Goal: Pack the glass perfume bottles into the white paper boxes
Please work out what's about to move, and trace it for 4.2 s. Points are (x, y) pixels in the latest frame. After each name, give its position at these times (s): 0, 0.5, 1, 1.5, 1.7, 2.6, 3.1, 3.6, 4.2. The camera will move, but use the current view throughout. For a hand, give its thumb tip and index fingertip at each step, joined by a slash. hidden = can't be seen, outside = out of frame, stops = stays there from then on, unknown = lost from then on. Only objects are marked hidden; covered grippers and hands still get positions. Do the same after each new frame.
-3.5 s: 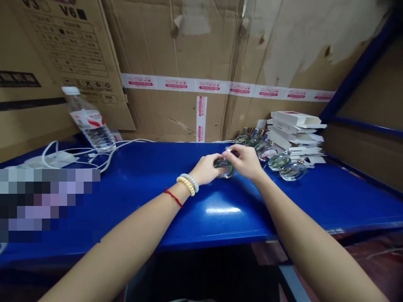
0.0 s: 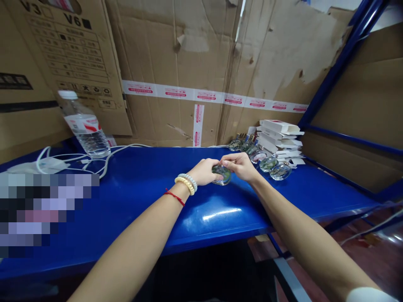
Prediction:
round green glass perfume bottle: (222, 174) (224, 175) (186, 160) (170, 157) (172, 158) (176, 159) (162, 153) (158, 147) (148, 155)
left hand: (222, 178)/(223, 171) (227, 166)/(226, 166) (188, 152)/(188, 153) (174, 152)/(174, 150) (176, 155)/(175, 153) (180, 158)/(177, 157) (166, 153)/(163, 150) (161, 147)/(157, 143) (149, 156)/(146, 152)
right hand: (221, 163)/(222, 168) (220, 163)/(220, 161) (200, 149)/(199, 146) (172, 149)/(170, 143) (169, 145)/(172, 148) (170, 84)/(176, 101) (186, 158)/(182, 160) (175, 152)/(172, 153) (165, 153)/(161, 153)

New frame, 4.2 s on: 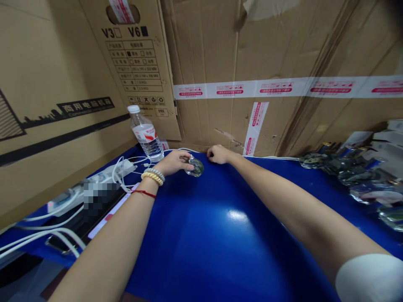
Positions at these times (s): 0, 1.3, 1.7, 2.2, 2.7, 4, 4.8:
round green glass perfume bottle: (195, 167) (215, 156) stops
round amber glass perfume bottle: hidden (313, 164) (284, 199) (277, 212) (277, 213) (251, 196) (203, 175)
gold perfume cap: hidden hidden (294, 187) (320, 190) (299, 190) (311, 213) (244, 178)
left hand: (195, 169)/(192, 161) (211, 154)/(201, 140) (290, 221)/(279, 190) (289, 236)/(284, 216) (291, 237)/(282, 219) (258, 211)/(252, 199) (204, 182)/(204, 170)
right hand: (210, 160)/(207, 159) (322, 161)/(314, 154) (299, 197)/(285, 188) (301, 181)/(302, 189) (288, 193)/(291, 191) (297, 200)/(297, 195) (239, 185)/(238, 180)

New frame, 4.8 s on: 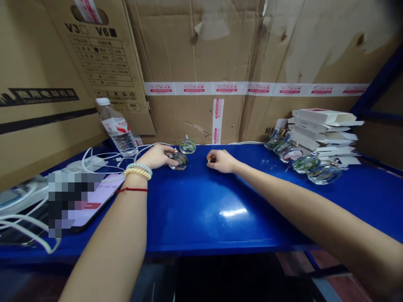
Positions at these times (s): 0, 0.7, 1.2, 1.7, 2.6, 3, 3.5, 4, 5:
round amber glass perfume bottle: (178, 160) (182, 160) (184, 153) stops
round clear green-patterned perfume bottle: hidden hidden hidden hidden (271, 142) (252, 154) (234, 177) stops
silver perfume cap: hidden hidden hidden hidden hidden (255, 143) (239, 162) (246, 159) (244, 171)
left hand: (179, 164)/(178, 156) (181, 164)/(183, 155) (186, 156)/(184, 147) (189, 145)/(172, 128) (216, 156)/(217, 147) (219, 165)/(218, 155) (236, 180)/(232, 173) (235, 182)/(229, 175) (234, 185)/(230, 179)
right hand: (209, 165)/(208, 162) (188, 158)/(193, 157) (236, 172)/(243, 176) (277, 144)/(274, 143) (269, 139)/(275, 134) (253, 151)/(250, 144) (229, 162)/(231, 162) (237, 161)/(237, 159) (285, 45)/(281, 57)

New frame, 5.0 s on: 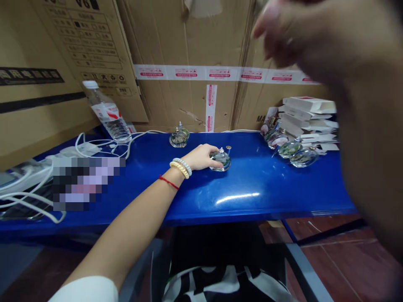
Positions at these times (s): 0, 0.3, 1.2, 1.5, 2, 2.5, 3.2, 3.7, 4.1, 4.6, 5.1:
round clear green-patterned perfume bottle: (220, 160) (188, 164) (164, 159) (166, 157) (167, 158) (173, 147) stops
round pink glass perfume bottle: (266, 130) (266, 130) (266, 130) (266, 130) (266, 130) (266, 130) (266, 130) (255, 129) (219, 152) (217, 159) (217, 159)
silver perfume cap: (229, 149) (229, 149) (223, 150) (188, 147) (176, 145) hidden hidden hidden hidden hidden hidden
gold perfume cap: hidden hidden hidden hidden hidden hidden hidden (255, 119) (220, 139) (242, 93) (241, 118)
left hand: (222, 167)/(219, 162) (187, 173)/(188, 167) (165, 164)/(162, 158) (168, 164)/(166, 156) (169, 163)/(168, 156) (176, 149)/(174, 143) (165, 109)/(153, 105) (195, 133)/(195, 129) (226, 158)/(220, 146) (224, 163)/(218, 157) (224, 164)/(218, 157)
right hand: (260, 28)/(258, 40) (201, 144)/(204, 142) (226, 152)/(223, 148) (194, 151)/(192, 148) (179, 151)/(180, 146) (232, 148)/(233, 148) (268, 119)/(271, 117) (255, 126)/(253, 123) (222, 148)/(216, 145) (238, 106)/(237, 100) (231, 154)/(226, 147)

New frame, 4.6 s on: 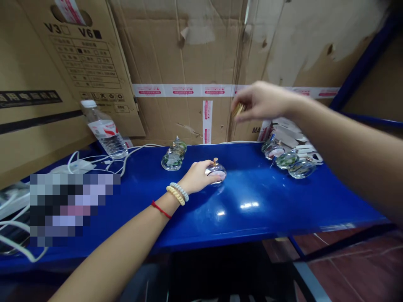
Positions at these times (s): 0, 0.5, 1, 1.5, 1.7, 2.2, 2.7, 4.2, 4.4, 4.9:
round pink glass perfume bottle: (216, 173) (216, 173) (217, 173) (217, 172) (215, 172) (214, 152) (218, 149) (225, 145) stops
round blue-green glass perfume bottle: hidden hidden hidden hidden hidden hidden hidden (251, 151) (243, 163) (228, 170)
gold perfume cap: (238, 110) (238, 133) (238, 152) (238, 167) (238, 167) (238, 167) (235, 156) hidden hidden hidden
silver perfume cap: hidden hidden hidden hidden hidden hidden hidden (252, 140) (241, 149) (251, 150)
left hand: (223, 177)/(217, 170) (223, 179)/(217, 171) (224, 178)/(218, 171) (223, 178)/(218, 171) (222, 176)/(217, 170) (215, 154)/(211, 149) (219, 153)/(217, 147) (245, 153)/(236, 143) (252, 166)/(246, 161) (238, 176)/(229, 170)
right hand: (235, 122)/(233, 116) (230, 168)/(225, 161) (216, 162)/(214, 165) (236, 89)/(233, 84) (227, 138)/(227, 138) (226, 146)/(223, 143) (236, 159)/(232, 157) (250, 145)/(250, 144) (238, 154)/(241, 155) (250, 153)/(249, 149)

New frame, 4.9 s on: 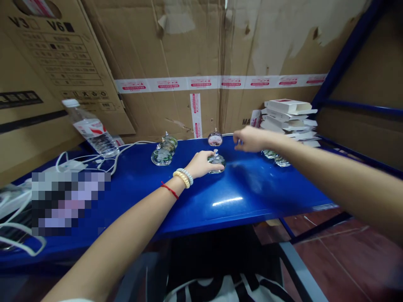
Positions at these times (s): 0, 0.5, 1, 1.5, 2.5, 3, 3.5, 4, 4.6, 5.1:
round blue-green glass perfume bottle: (216, 163) (216, 167) (214, 162) (208, 157) (218, 147) stops
silver perfume cap: (238, 142) (237, 149) (236, 157) (236, 157) hidden hidden hidden hidden hidden hidden
left hand: (225, 168)/(218, 163) (224, 171)/(218, 167) (222, 167)/(214, 163) (216, 161)/(209, 158) (217, 151)/(217, 140) (214, 148)/(211, 136) (200, 170)/(191, 175) (199, 173)/(191, 177) stops
right hand: (237, 145)/(237, 142) (212, 158)/(212, 156) (225, 128)/(226, 122) (213, 151)/(212, 147) (230, 151)/(229, 142) (232, 158)/(229, 149) (235, 162)/(235, 162) (234, 161)/(234, 162) (235, 158)/(234, 158) (274, 110)/(281, 107)

